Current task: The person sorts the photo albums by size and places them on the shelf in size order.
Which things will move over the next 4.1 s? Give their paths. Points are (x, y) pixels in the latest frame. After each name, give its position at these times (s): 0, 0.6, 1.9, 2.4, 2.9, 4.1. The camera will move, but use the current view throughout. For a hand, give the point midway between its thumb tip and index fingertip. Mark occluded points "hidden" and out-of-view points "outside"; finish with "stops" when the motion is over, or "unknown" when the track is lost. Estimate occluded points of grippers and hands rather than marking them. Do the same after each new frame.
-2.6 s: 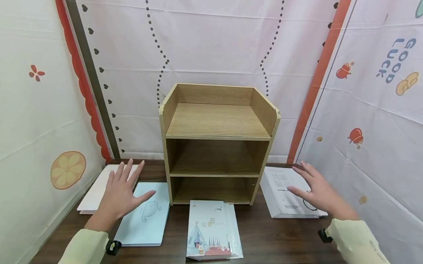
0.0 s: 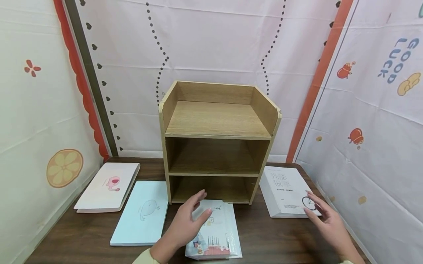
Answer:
left hand: (206, 200) (226, 199) (255, 197) (263, 200) (267, 202) (269, 205)
right hand: (304, 201) (305, 204) (310, 198) (313, 193) (317, 193) (314, 199)

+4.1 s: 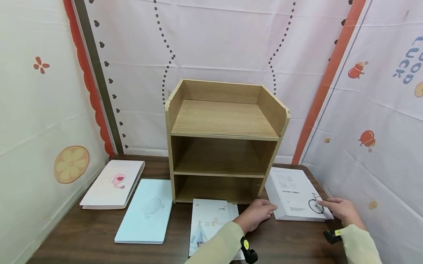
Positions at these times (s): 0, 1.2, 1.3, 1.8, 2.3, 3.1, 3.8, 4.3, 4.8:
left hand: (274, 207) (275, 206) (275, 207) (277, 208) (282, 210) (281, 208) (277, 201) (278, 198) (278, 198)

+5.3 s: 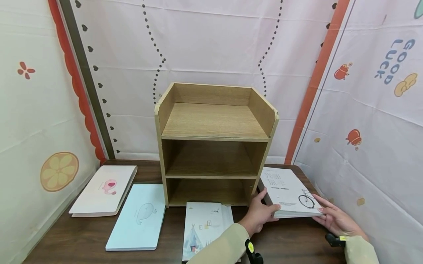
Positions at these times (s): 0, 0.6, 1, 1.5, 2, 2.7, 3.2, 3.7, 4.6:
stack of white bicycle-cover photo albums: (288, 191) (288, 190) (288, 190) (289, 188) (291, 186) (295, 184) (296, 180) (298, 175) (302, 170)
left hand: (273, 198) (273, 198) (273, 197) (272, 195) (273, 193) (277, 191) (276, 187) (279, 182) (282, 175)
right hand: (315, 204) (316, 203) (317, 203) (317, 200) (320, 199) (326, 197) (326, 193) (330, 189) (336, 182)

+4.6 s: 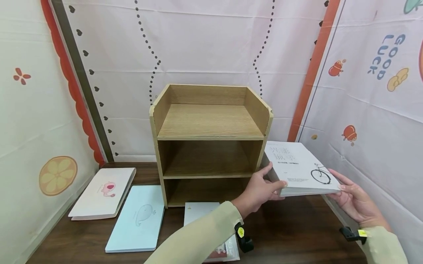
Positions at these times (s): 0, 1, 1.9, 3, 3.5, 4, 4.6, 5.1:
stack of white bicycle-cover photo albums: (298, 167) (301, 157) (304, 150) (309, 140) (310, 137) (312, 133) (313, 129) (314, 126)
left hand: (278, 173) (281, 162) (284, 155) (286, 144) (286, 139) (287, 135) (290, 131) (292, 129)
right hand: (332, 179) (336, 169) (343, 161) (349, 149) (349, 145) (352, 141) (356, 136) (358, 135)

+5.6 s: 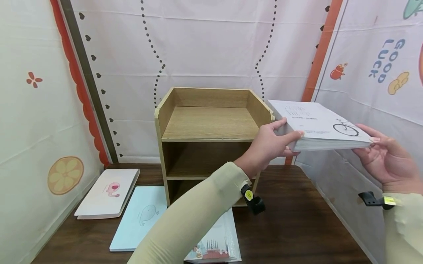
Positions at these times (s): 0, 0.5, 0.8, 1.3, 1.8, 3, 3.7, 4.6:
stack of white bicycle-cover photo albums: (315, 124) (316, 119) (318, 116) (321, 109) (319, 103) (285, 100) (263, 104) (245, 106)
left hand: (294, 125) (295, 120) (296, 115) (298, 108) (296, 101) (258, 100) (233, 106) (212, 107)
right hand: (361, 132) (361, 126) (362, 123) (366, 115) (366, 108) (327, 104) (304, 107) (284, 111)

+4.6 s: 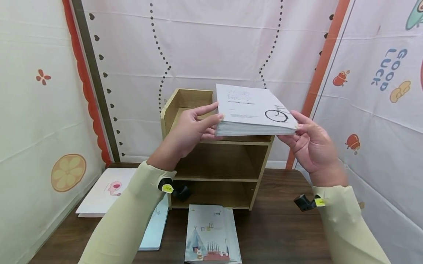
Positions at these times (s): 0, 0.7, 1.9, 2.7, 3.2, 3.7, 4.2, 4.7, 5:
stack of white bicycle-cover photo albums: (251, 109) (238, 111) (226, 120) (222, 128) (220, 131) stops
left hand: (219, 109) (204, 111) (191, 122) (188, 131) (186, 134) (184, 135) (184, 135) (183, 144) (182, 146)
right hand: (289, 115) (274, 117) (262, 128) (257, 135) (255, 138) (252, 141) (251, 143) stops

